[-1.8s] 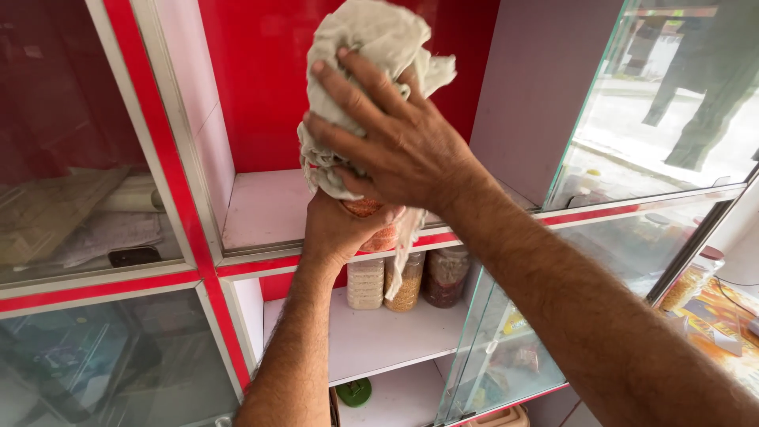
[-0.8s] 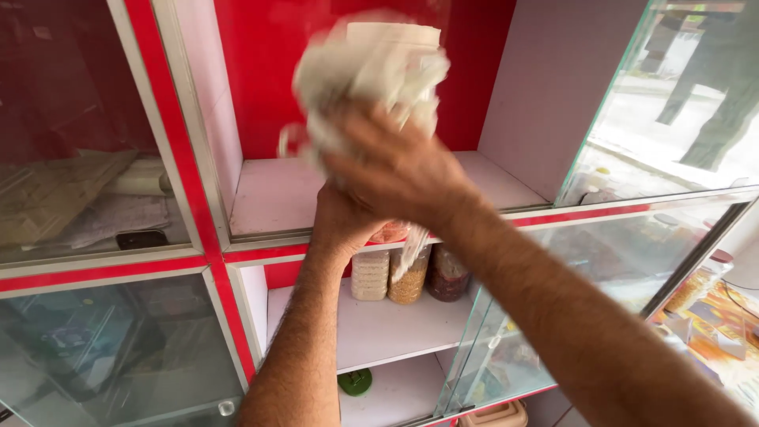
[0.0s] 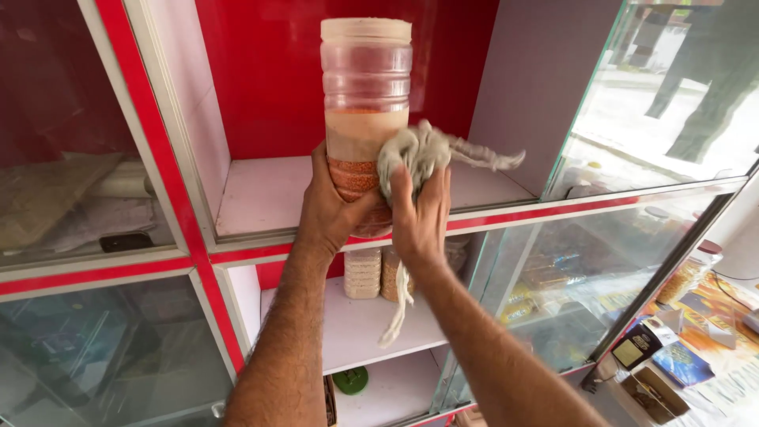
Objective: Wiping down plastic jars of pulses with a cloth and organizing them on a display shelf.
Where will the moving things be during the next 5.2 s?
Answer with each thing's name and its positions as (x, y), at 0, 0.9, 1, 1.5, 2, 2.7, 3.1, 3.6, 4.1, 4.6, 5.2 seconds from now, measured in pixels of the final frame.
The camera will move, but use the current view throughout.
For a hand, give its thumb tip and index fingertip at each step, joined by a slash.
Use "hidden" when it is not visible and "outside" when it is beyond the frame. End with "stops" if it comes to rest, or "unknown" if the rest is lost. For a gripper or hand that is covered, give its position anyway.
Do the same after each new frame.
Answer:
off-white frayed cloth: (415, 160) (404, 95) (407, 140) (413, 63) (412, 106) (403, 120) (404, 168) (402, 173) (400, 172) stops
left hand: (390, 189)/(337, 138) (364, 167)/(326, 132) (363, 166)/(329, 140) (371, 166)/(330, 139) (385, 174)/(334, 144) (370, 172)/(333, 147) (361, 156)/(336, 149) (378, 163)/(329, 151) (377, 161)/(332, 152) stops
right hand: (398, 168)/(431, 137) (390, 101)/(404, 91) (403, 148)/(410, 134) (402, 53)/(412, 48) (413, 94)/(409, 104) (409, 111)/(402, 109) (409, 161)/(410, 158) (399, 163)/(395, 160) (397, 164)/(405, 156) (393, 166)/(405, 160) (392, 168)/(401, 166)

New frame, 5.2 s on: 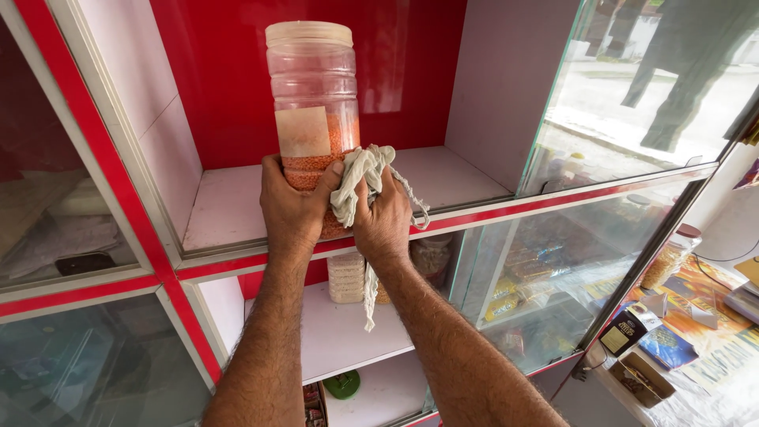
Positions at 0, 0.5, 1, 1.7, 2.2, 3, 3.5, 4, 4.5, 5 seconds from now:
clear plastic jar of orange lentils: (317, 130) (318, 130) (317, 130) (317, 134) (324, 137) (311, 149) (307, 165) (312, 142) (313, 163) (317, 160)
off-white frayed cloth: (362, 180) (362, 181) (362, 180) (369, 161) (375, 176) (375, 142) (288, 42) (262, 136) (366, 208) (367, 237)
left hand: (342, 163)/(299, 162) (341, 163)/(298, 160) (341, 162)/(298, 161) (336, 168)/(295, 149) (329, 167)/(290, 143) (352, 176)/(265, 134) (341, 186)/(284, 149) (310, 188)/(278, 146) (322, 204)/(280, 149) (349, 206)/(272, 173)
right hand: (358, 175)/(369, 171) (357, 175)/(371, 164) (357, 174)/(369, 167) (369, 160)/(378, 144) (374, 160)/(363, 177) (375, 135)/(387, 120) (239, 134)/(214, 89) (242, 206)/(239, 162) (367, 195)/(365, 199) (354, 223)/(358, 211)

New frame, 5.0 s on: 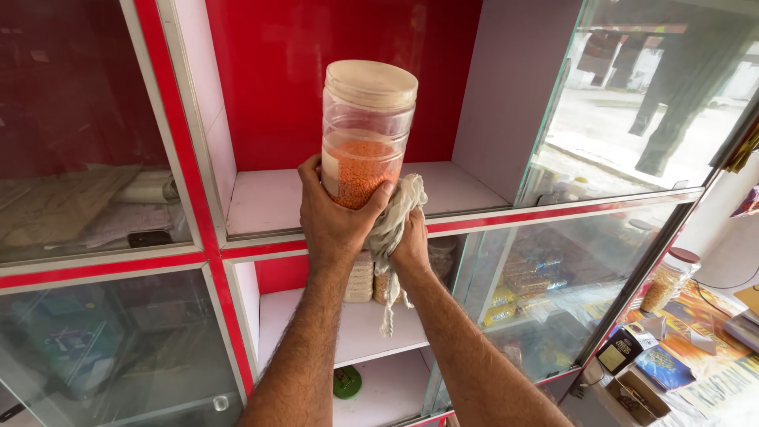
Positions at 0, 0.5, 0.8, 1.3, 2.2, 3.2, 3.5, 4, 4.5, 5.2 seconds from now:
clear plastic jar of orange lentils: (364, 148) (358, 143) (351, 159) (367, 174) (367, 253) (329, 312) (323, 309) (321, 313) (322, 315) (353, 315)
off-white frayed cloth: (395, 219) (398, 249) (376, 284) (394, 309) (429, 343) (379, 345) (363, 326) (354, 283) (359, 304) (370, 316)
left hand: (389, 184)/(326, 159) (379, 173)/(326, 148) (373, 175)/(325, 158) (393, 188)/(337, 173) (389, 272)/(339, 247) (350, 325)/(310, 310) (343, 323)/(304, 310) (342, 326)/(303, 315) (344, 329)/(305, 317) (376, 327)/(339, 309)
right hand: (386, 205)/(388, 198) (419, 203)/(377, 214) (421, 225)/(376, 228) (430, 235)/(405, 242) (407, 304)/(405, 303) (373, 337)/(375, 322) (370, 328)/(368, 313) (353, 305)/(355, 288) (353, 320)/(350, 306) (370, 339)/(380, 291)

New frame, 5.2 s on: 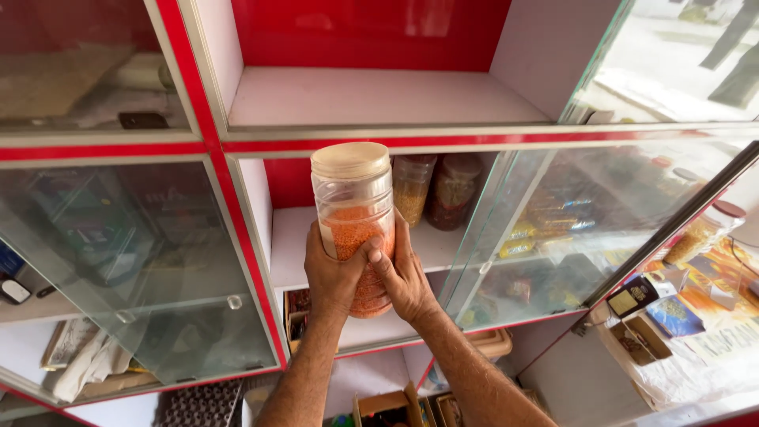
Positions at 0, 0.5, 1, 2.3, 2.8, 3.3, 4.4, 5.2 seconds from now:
clear plastic jar of orange lentils: (356, 225) (401, 151) (444, 55) (468, 16) outside outside outside outside
left hand: (380, 239)/(342, 220) (429, 159)/(381, 133) (465, 72)/(400, 37) (505, 56)/outside (524, 1)/outside outside outside outside
right hand: (373, 249)/(389, 203) (393, 226)/(443, 155) (414, 127)/(492, 70) (442, 85)/(512, 25) (429, 70)/outside outside outside outside

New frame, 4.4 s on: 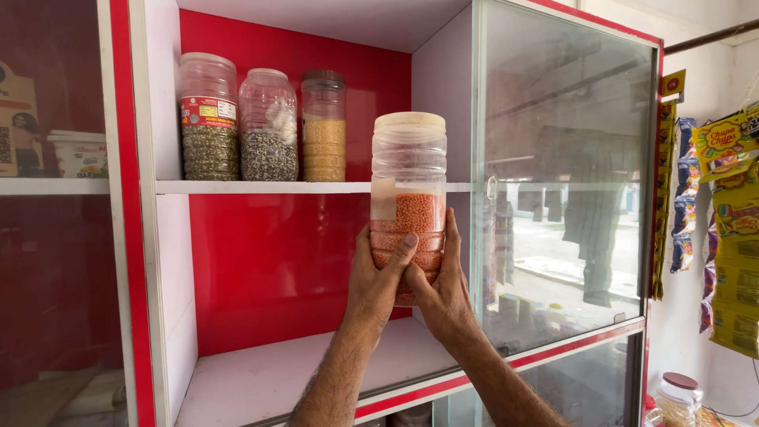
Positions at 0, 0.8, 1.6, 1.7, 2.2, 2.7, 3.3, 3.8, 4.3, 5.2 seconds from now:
clear plastic jar of orange lentils: (408, 206) (401, 208) (353, 170) (349, 162) (343, 136) (347, 130) (363, 105) stops
left hand: (410, 238)/(377, 224) (401, 240)/(372, 226) (355, 199)/(324, 195) (352, 192)/(320, 191) (347, 159)/(320, 162) (353, 152)/(330, 161) (361, 122)/(344, 130) (362, 124)/(341, 127) (361, 126)/(340, 134) (363, 128)/(350, 135)
right hand: (417, 267)/(454, 214) (414, 268)/(448, 212) (362, 222)/(399, 178) (359, 216)/(396, 173) (353, 179)/(386, 146) (355, 171)/(389, 137) (368, 143)/(401, 114) (366, 146)/(398, 115) (363, 149)/(399, 121) (360, 156)/(401, 122)

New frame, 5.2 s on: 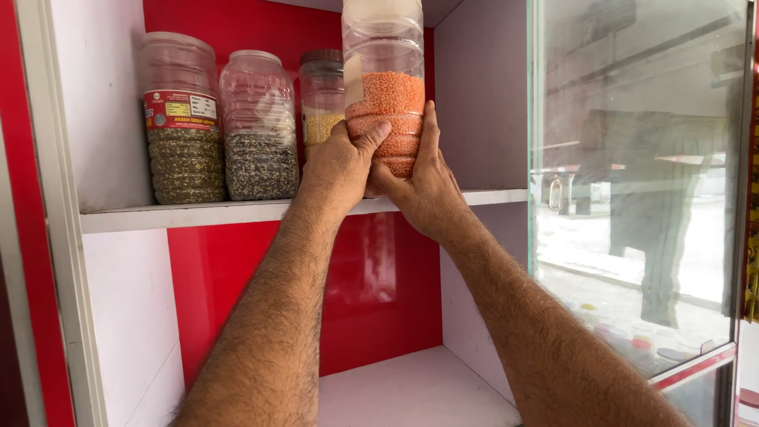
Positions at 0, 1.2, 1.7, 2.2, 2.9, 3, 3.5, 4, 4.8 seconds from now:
clear plastic jar of orange lentils: (384, 89) (406, 100) (411, 102) (413, 101) (416, 103) (415, 103) (420, 103) (407, 107) (379, 111)
left hand: (381, 121)/(359, 130) (407, 143)/(364, 127) (409, 142)/(371, 127) (411, 148)/(376, 142) (412, 150)/(378, 136) (409, 150)/(376, 140) (406, 156)/(378, 139) (399, 160)/(372, 149) (385, 175)/(362, 161)
right hand: (376, 165)/(439, 108) (396, 169)/(453, 108) (397, 167)/(454, 109) (403, 165)/(453, 105) (403, 165)/(451, 103) (401, 166)/(449, 102) (408, 166)/(453, 103) (409, 166)/(447, 110) (395, 181)/(410, 118)

